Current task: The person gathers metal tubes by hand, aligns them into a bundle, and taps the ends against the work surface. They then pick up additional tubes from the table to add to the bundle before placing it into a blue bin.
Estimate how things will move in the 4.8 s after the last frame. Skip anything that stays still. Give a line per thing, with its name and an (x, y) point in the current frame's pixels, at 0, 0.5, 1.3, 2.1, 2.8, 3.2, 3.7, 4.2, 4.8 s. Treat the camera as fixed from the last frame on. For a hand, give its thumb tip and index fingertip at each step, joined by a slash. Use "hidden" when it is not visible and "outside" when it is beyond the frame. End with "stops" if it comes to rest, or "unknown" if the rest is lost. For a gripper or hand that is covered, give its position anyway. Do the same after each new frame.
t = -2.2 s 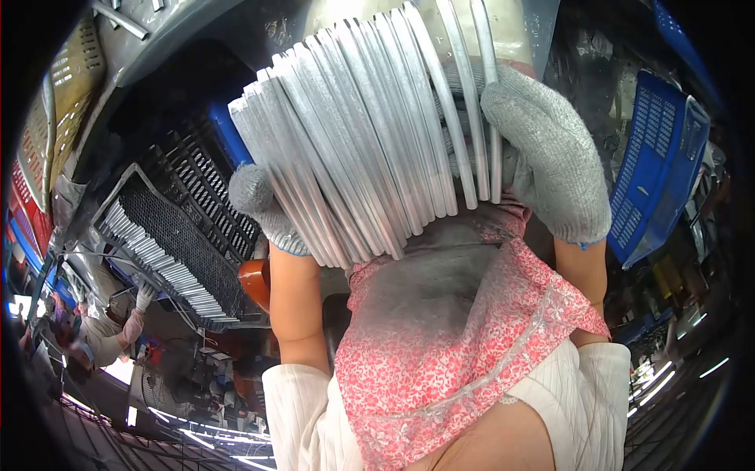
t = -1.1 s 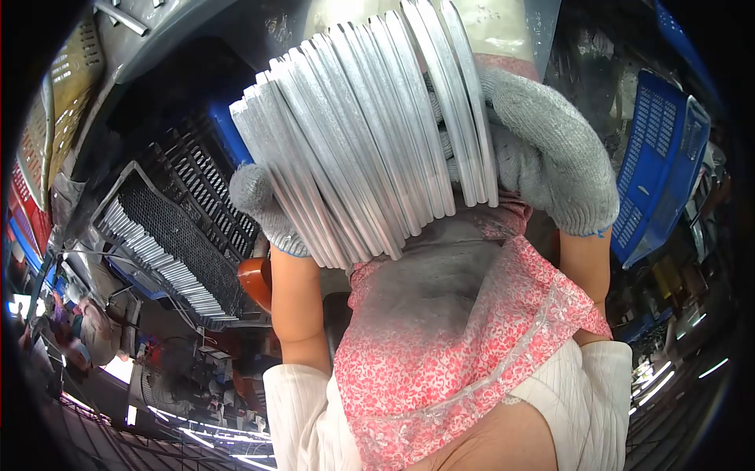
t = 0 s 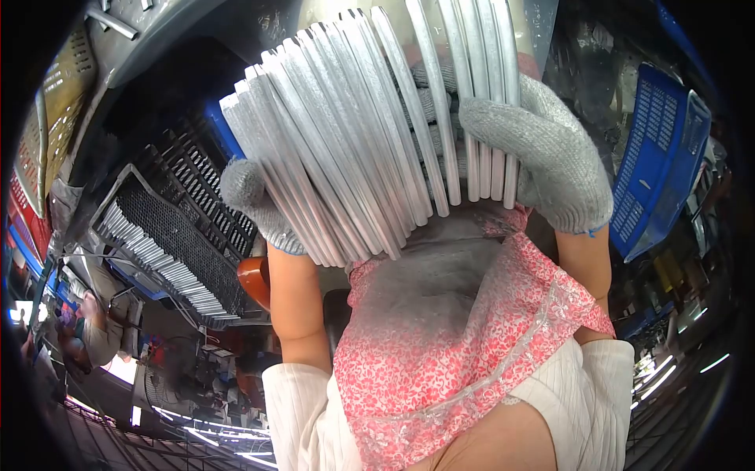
bundle of silver metal tubes: (373, 132) (371, 133) (372, 137) (376, 139) (368, 148) (375, 138) stops
right hand: (475, 109)/(438, 89) (481, 143)/(450, 88) (458, 136)/(432, 90) (461, 155)/(448, 104) (424, 171)/(429, 67) (457, 140)/(440, 74) (419, 153)/(416, 77) (443, 141)/(441, 90) (452, 137)/(451, 75)

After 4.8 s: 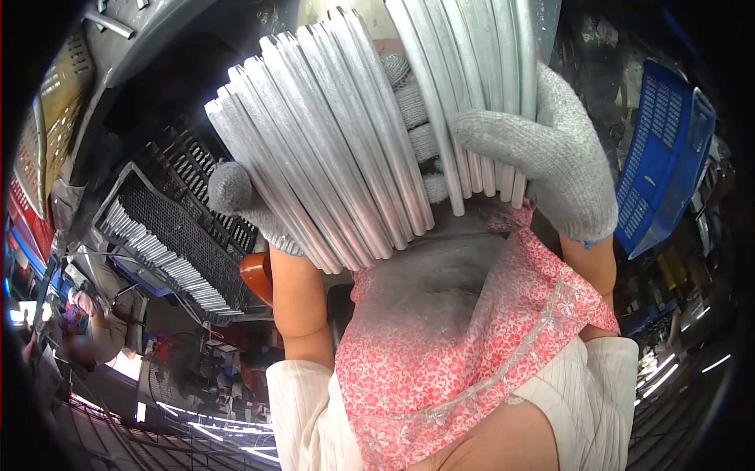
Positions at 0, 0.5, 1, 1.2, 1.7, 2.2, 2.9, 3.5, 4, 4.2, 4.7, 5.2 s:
right hand: (456, 131)/(454, 68) (428, 130)/(444, 59) (448, 129)/(449, 56) (450, 137)/(447, 57) (453, 126)/(463, 43) (435, 129)/(451, 23) (479, 131)/(448, 5) (424, 169)/outside (473, 104)/outside (505, 99)/(433, 5) (476, 110)/(408, 21) (419, 184)/(455, 3)

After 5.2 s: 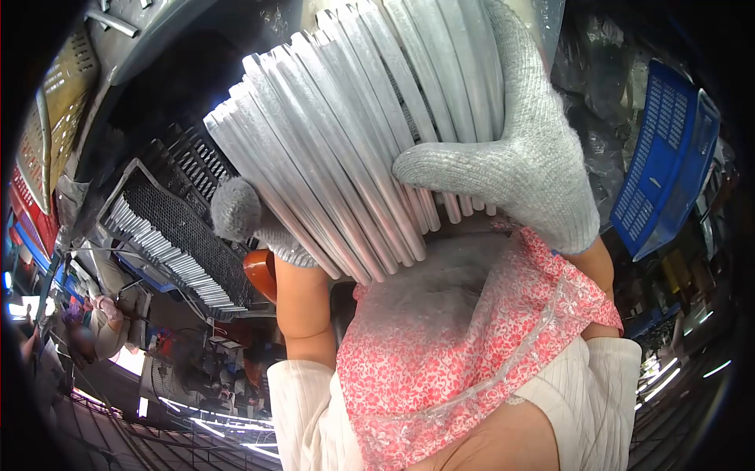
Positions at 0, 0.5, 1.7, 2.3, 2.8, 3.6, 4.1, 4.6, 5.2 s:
bundle of silver metal tubes: (366, 140) (371, 137) (373, 136) (373, 134) (378, 133) (397, 128) stops
left hand: (212, 216)/(241, 147) (226, 205)/(252, 148) (225, 209)/(246, 160) (249, 182)/(278, 157) (234, 196)/(260, 158) (217, 186)/(229, 151) (218, 190)/(206, 166) (212, 191)/(201, 167) (196, 198)/(196, 168)
right hand: (418, 180)/(457, 0) (391, 154)/outside (424, 157)/outside (395, 178)/outside unknown

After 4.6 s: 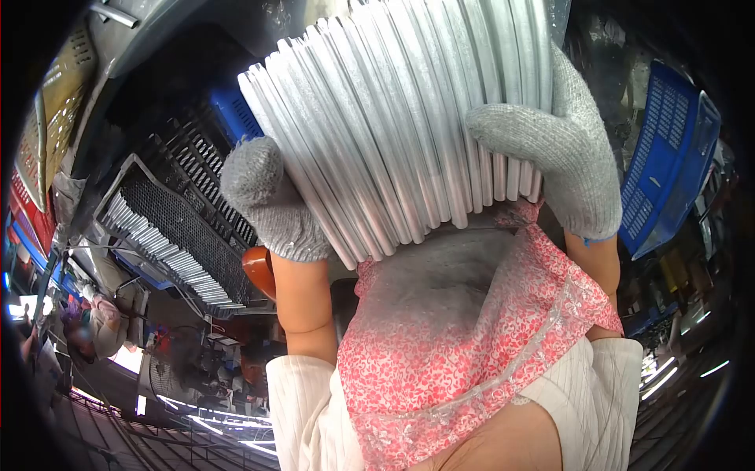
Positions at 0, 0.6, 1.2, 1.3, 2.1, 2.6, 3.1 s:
left hand: (210, 186)/(200, 161) (194, 193)/(195, 163) (196, 209)/(200, 175) (196, 209)/(202, 173) (198, 185)/(199, 155) (219, 176)/(236, 144) (254, 175)/(266, 144)
right hand: (469, 119)/(474, 28) (457, 104)/outside (478, 125)/outside (469, 132)/outside (506, 92)/outside (445, 139)/outside (441, 150)/outside

